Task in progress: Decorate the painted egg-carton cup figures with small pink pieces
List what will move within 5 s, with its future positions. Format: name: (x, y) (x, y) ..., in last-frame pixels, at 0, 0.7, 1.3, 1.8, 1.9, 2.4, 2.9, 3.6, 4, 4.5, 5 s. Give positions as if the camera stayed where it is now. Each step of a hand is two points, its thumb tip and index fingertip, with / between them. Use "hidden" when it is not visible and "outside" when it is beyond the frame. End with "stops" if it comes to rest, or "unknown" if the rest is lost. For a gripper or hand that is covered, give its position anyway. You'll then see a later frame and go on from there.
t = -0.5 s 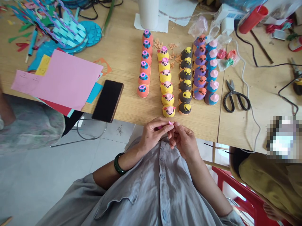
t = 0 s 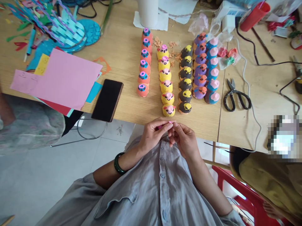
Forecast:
left hand: (173, 125)/(176, 123) (173, 124)/(172, 125) (173, 126)/(174, 124) (174, 128)/(174, 118) (173, 127)/(174, 119) (173, 127)/(173, 119) (170, 125)/(174, 123) (171, 123)/(172, 124) (173, 126)/(172, 117) (169, 122)/(170, 123) (169, 122)/(172, 120)
right hand: (174, 122)/(170, 132) (175, 122)/(171, 127) (175, 123)/(174, 124) (176, 123)/(175, 123) (176, 122)/(175, 123) (175, 123)/(175, 123) (178, 123)/(174, 123) (176, 124)/(174, 120) (176, 123)/(174, 124) (171, 125)/(171, 121) (173, 121)/(170, 121)

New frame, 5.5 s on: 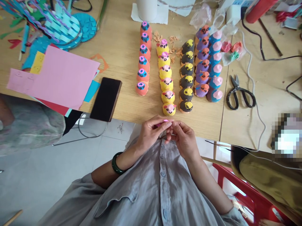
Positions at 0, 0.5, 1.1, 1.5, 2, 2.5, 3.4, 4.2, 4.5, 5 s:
pink clay lump: (156, 126) (158, 120) (145, 114) (146, 117) (146, 118) (148, 110) (158, 101) (162, 103) stops
small pink clay piece: (167, 121) (167, 117) (155, 112) (157, 116) (157, 117) (160, 107) (171, 95) (176, 98) stops
left hand: (172, 123)/(174, 120) (170, 120)/(170, 111) (157, 108)/(156, 112) (158, 112)/(158, 114) (158, 114)/(159, 115) (157, 104)/(161, 105) (170, 95)/(174, 95) (173, 99)/(176, 96) (172, 98)/(175, 95) (174, 98)/(176, 101)
right hand: (173, 122)/(169, 128) (173, 118)/(170, 125) (183, 115)/(177, 117) (179, 118)/(175, 119) (179, 120)/(175, 121) (163, 113)/(161, 113) (173, 95)/(173, 96) (180, 95)/(180, 97) (179, 96)/(179, 97) (179, 100)/(179, 97)

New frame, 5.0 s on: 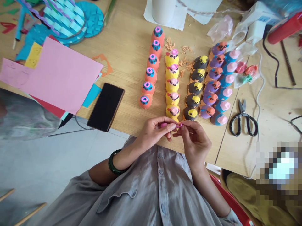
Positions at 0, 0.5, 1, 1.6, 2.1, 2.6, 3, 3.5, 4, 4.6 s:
right hand: (182, 127)/(182, 124) (180, 130)/(177, 126) (178, 128)/(177, 126) (179, 127)/(179, 127) (184, 124)/(182, 127) (184, 126)/(181, 129) (184, 126)/(180, 129) (185, 125)/(178, 127) (183, 127)/(180, 130) (185, 126)/(182, 129)

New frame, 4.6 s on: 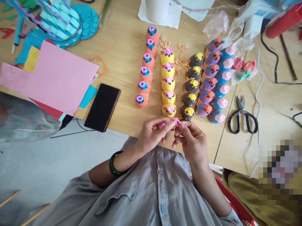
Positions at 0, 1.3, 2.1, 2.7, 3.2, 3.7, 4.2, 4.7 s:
pink clay lump: (161, 126) (157, 124) (150, 121) (152, 121) (152, 122) (152, 121) (161, 89) (157, 93)
small pink clay piece: (177, 122) (179, 120) (172, 77) (169, 78) stops
left hand: (176, 123)/(179, 121) (171, 118)/(172, 125) (160, 116)/(165, 116) (161, 117)/(165, 118) (161, 117)/(165, 117) (163, 120)/(167, 113) (166, 86)/(169, 71) (169, 90)/(175, 76)
right hand: (180, 124)/(177, 127) (184, 119)/(182, 123) (175, 74)/(176, 80) (174, 75)/(173, 80) (185, 81)/(171, 72) (192, 93)/(179, 88) (193, 118)/(183, 116) (200, 124)/(192, 120)

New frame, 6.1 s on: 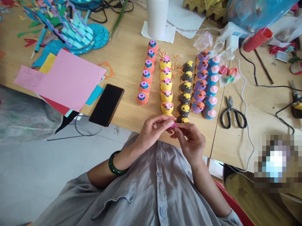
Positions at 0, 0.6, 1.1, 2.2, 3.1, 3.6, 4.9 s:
pink clay lump: (172, 126) (175, 128) (173, 130) (168, 126) (169, 120) (164, 121) hidden
small pink clay piece: hidden hidden hidden (177, 129) (184, 123) (184, 123) (177, 127)
left hand: (175, 123)/(176, 120) (176, 127)/(175, 126) (175, 126)/(176, 127) (175, 128)/(172, 127) (169, 119)/(173, 115) (165, 118)/(172, 116) (173, 126)/(176, 129)
right hand: (175, 130)/(175, 126) (173, 133)/(175, 126) (173, 132)/(174, 127) (173, 132)/(173, 130) (188, 124)/(184, 123) (187, 125)/(183, 123) (175, 132)/(175, 125)

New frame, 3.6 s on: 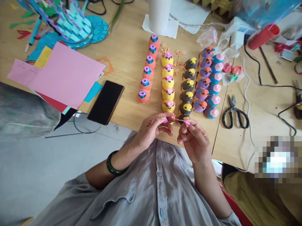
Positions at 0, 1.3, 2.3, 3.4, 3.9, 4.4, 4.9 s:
pink clay lump: (166, 121) hidden (159, 130) (158, 130) stops
small pink clay piece: (186, 123) (179, 126) (174, 126) (176, 127) (177, 128) (183, 126) (179, 124)
left hand: (167, 117)/(174, 115) (175, 126)/(178, 128) (177, 129)/(180, 123) (176, 130)/(178, 129) (175, 130)/(180, 130) (173, 127)/(178, 126) (174, 128)/(178, 128)
right hand: (190, 125)/(185, 123) (176, 131)/(177, 125) (179, 126)/(173, 133) (180, 128)/(175, 123) (178, 130)/(177, 126) (186, 125)/(180, 124) (181, 127)/(176, 122)

